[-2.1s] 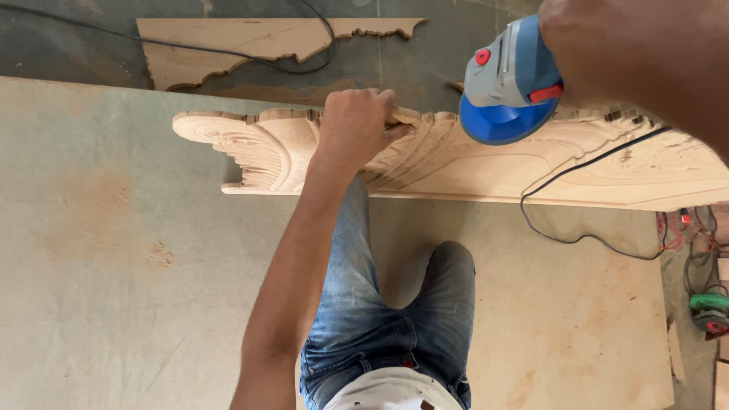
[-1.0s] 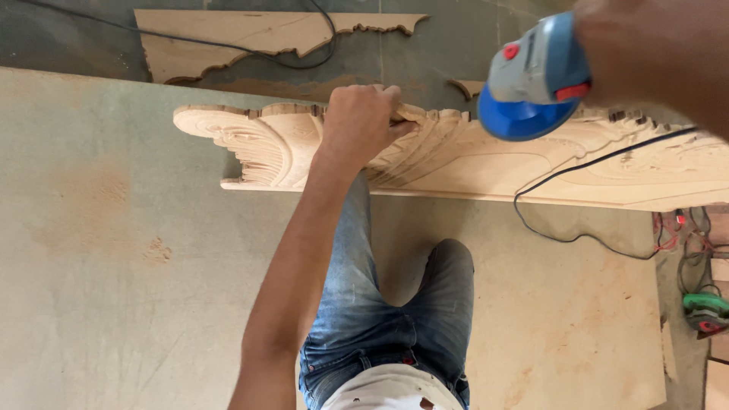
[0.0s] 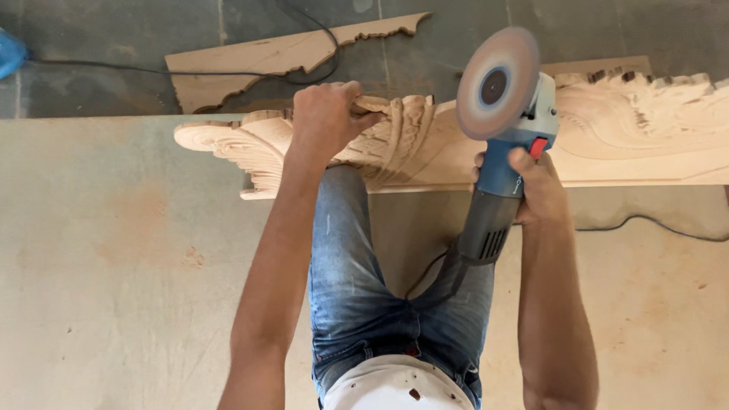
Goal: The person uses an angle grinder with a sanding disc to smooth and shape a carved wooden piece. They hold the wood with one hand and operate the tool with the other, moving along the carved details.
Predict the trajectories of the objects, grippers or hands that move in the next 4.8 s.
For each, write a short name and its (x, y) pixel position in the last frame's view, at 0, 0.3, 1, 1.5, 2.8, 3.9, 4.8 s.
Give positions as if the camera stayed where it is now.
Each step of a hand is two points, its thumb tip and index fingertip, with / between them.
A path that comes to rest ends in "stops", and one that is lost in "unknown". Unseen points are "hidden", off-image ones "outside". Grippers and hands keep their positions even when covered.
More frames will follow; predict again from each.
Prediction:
blue angle grinder with sanding disc: (509, 154) (505, 151) (491, 137) (501, 122) (500, 120) (490, 121) (494, 138)
carved wooden panel: (558, 142) (557, 138) (551, 129) (466, 146) (466, 147) (461, 147) (457, 154)
right hand: (515, 152)/(494, 136) (487, 157)/(490, 141) (472, 148)/(478, 135) (479, 133)/(485, 117) (479, 136)/(488, 115) (469, 137)/(479, 116) (476, 147)/(482, 131)

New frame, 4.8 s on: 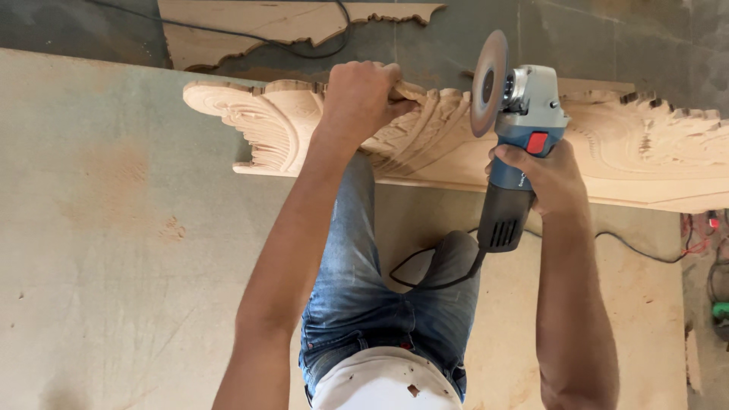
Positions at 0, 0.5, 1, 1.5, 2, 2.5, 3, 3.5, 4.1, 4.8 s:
blue angle grinder with sanding disc: (519, 146) (514, 133) (526, 124) (532, 128) (530, 121) (526, 113) (536, 128) (518, 146) (516, 140) (545, 116)
carved wooden panel: (478, 157) (474, 157) (482, 154) (485, 154) (486, 153) (487, 151) (489, 149) (477, 154) (475, 154) (480, 138)
right hand: (502, 152)/(506, 137) (483, 148)/(508, 120) (505, 133)/(513, 116) (515, 137)/(520, 120) (506, 137)/(518, 118) (505, 125)/(515, 109) (551, 127)/(526, 118) (514, 158)/(505, 138) (506, 156)/(504, 137) (555, 129)/(531, 102)

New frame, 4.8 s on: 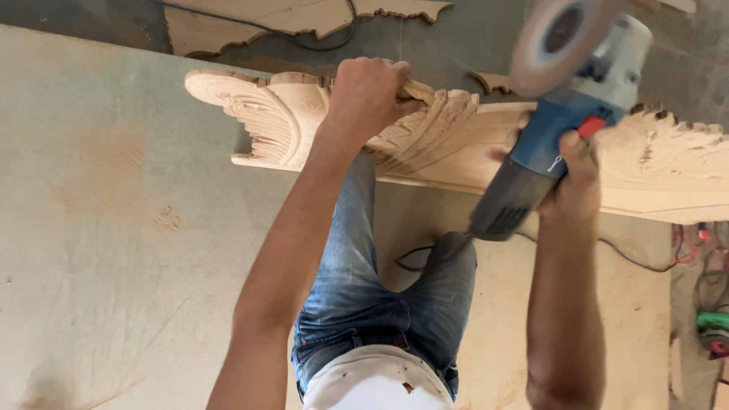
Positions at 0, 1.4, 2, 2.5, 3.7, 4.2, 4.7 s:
blue angle grinder with sanding disc: (556, 123) (628, 75) (582, 64) (572, 70) (590, 88) (589, 91) (577, 102)
carved wooden panel: (487, 142) (548, 159) (538, 157) (528, 157) (540, 156) (541, 154) (544, 159)
right hand: (567, 137)/(542, 108) (622, 125)/(620, 45) (607, 116)/(598, 30) (604, 119)/(621, 46) (589, 140)/(634, 85) (577, 142)/(632, 93) (563, 145)/(609, 102)

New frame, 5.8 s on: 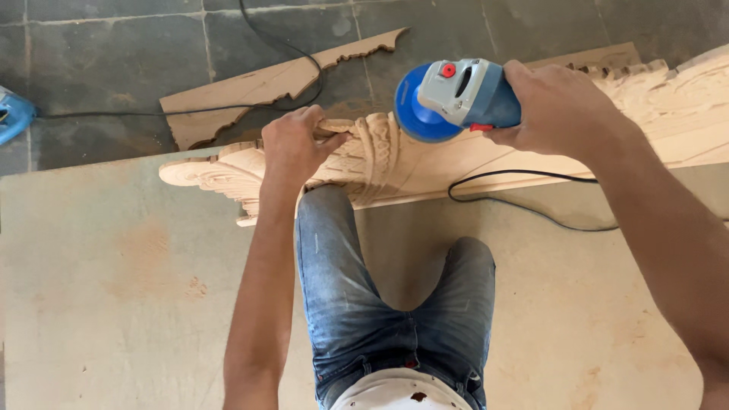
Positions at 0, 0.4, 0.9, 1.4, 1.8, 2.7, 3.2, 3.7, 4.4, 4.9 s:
blue angle grinder with sanding disc: (482, 99) (538, 120) (476, 237) (478, 232) (454, 236) (403, 160) (383, 140) (381, 139) (366, 136) (407, 145)
carved wooden panel: (484, 157) (483, 158) (499, 127) (503, 109) (492, 135) (459, 158) (445, 155) (435, 151) (439, 151) (463, 156)
left hand: (350, 137)/(320, 126) (342, 137)/(315, 123) (332, 103)/(305, 76) (331, 66)/(314, 53) (314, 105)/(280, 87) (299, 132)/(263, 123) (303, 132)/(267, 123) stops
right hand: (487, 138)/(514, 88) (513, 168)/(549, 118) (497, 246)/(462, 221) (508, 238)/(464, 219) (486, 241)/(440, 225) (432, 158)/(394, 154) (371, 157)/(378, 130) (370, 156)/(375, 133) (355, 157)/(364, 136) (407, 161)/(400, 138)

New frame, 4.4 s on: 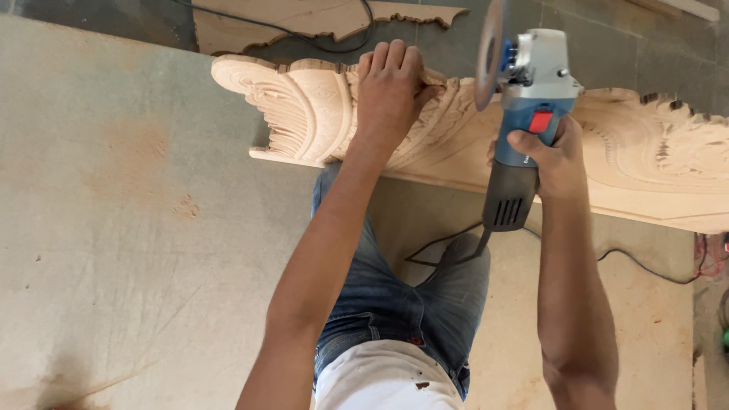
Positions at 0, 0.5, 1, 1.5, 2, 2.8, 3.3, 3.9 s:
blue angle grinder with sanding disc: (529, 120) (564, 142) (555, 148) (577, 143) (658, 112) (598, 37) (584, 34) (581, 39)
carved wooden panel: (595, 157) (613, 168) (611, 169) (520, 144) (566, 146) (552, 139) stops
left hand: (443, 90)/(417, 67) (442, 92)/(417, 68) (442, 93)/(417, 65) (443, 92)/(417, 63) (449, 92)/(422, 65) (457, 88)/(431, 53) (459, 88)/(435, 52) (463, 91)/(440, 54)
right hand: (515, 136)/(515, 119) (572, 156)/(546, 132) (549, 163)/(540, 138) (619, 143)/(562, 139) (636, 133)/(643, 120) (647, 76)/(624, 19) (643, 78)/(621, 11) (638, 86)/(617, 4)

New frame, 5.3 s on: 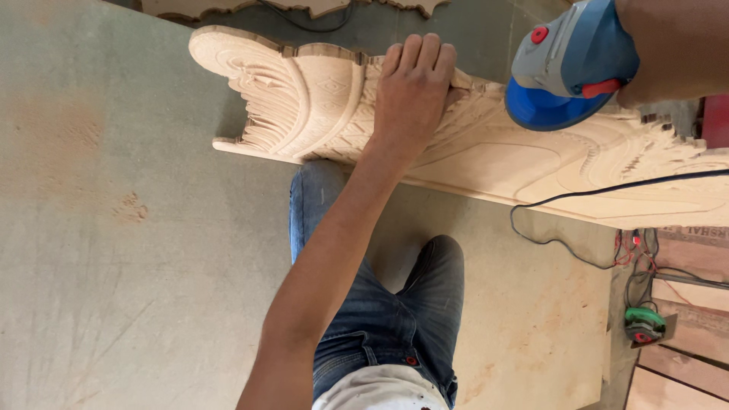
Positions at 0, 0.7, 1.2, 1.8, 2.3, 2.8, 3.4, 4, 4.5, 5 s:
blue angle grinder with sanding disc: (581, 57) (674, 198) (530, 285) (486, 273) (503, 219) (505, 211) (501, 195) (508, 200) (516, 212) (532, 236)
carved wooden panel: (547, 159) (574, 170) (563, 165) (537, 132) (566, 172) (582, 174) (589, 174) (531, 136) (544, 145) (559, 164)
left hand: (464, 97)/(447, 54) (463, 96)/(458, 57) (501, 26)/(504, 23) outside (445, 10)/(449, 2) (435, 23)/(454, 4) (455, 56)/(472, 29) (465, 67)/(459, 40) (477, 62)/(458, 49) (460, 64)/(448, 63)
right hand: (626, 112)/(612, 39) (612, 229)/(642, 208) (522, 297)/(517, 269) (494, 283)/(476, 253) (515, 232)/(494, 196) (519, 224)/(496, 186) (515, 207)/(491, 173) (523, 222)/(496, 178) (528, 225)/(506, 188) (544, 245)/(523, 216)

